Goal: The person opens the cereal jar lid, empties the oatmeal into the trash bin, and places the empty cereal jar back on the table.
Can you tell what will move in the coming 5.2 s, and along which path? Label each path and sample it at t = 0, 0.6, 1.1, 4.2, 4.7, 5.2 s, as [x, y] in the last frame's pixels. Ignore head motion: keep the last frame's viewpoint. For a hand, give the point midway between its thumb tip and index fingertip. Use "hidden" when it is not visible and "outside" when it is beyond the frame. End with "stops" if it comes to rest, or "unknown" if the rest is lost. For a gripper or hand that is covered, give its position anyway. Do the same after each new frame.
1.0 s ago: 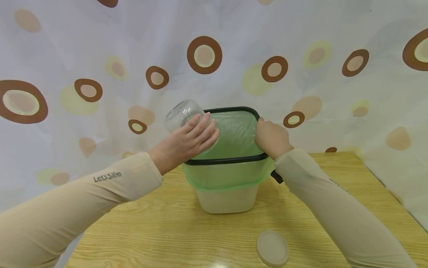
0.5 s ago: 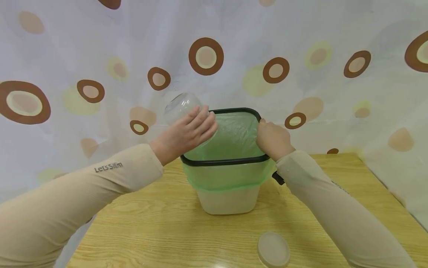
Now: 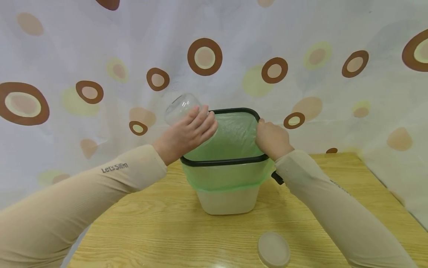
clear plastic cereal jar: [189, 118] [190, 120] [198, 121] [187, 105] [192, 114] [197, 123]
left hand: [211, 125] [209, 122] [219, 127] [204, 105] unknown

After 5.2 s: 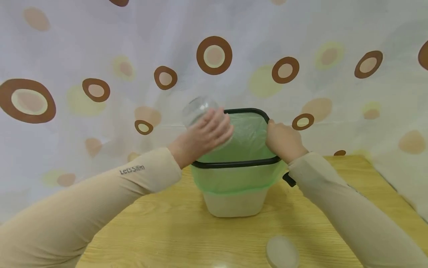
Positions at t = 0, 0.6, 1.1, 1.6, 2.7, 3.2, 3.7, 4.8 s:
clear plastic cereal jar: [207, 123] [194, 110] [188, 86] [197, 107] [170, 123] [167, 134] [155, 148] [162, 185]
left hand: [222, 119] [208, 112] [214, 99] [218, 109] [184, 120] [179, 133] [165, 145] [173, 179]
right hand: [273, 127] [274, 128] [274, 127] [275, 128] [273, 131] [279, 126] [283, 131] [292, 138]

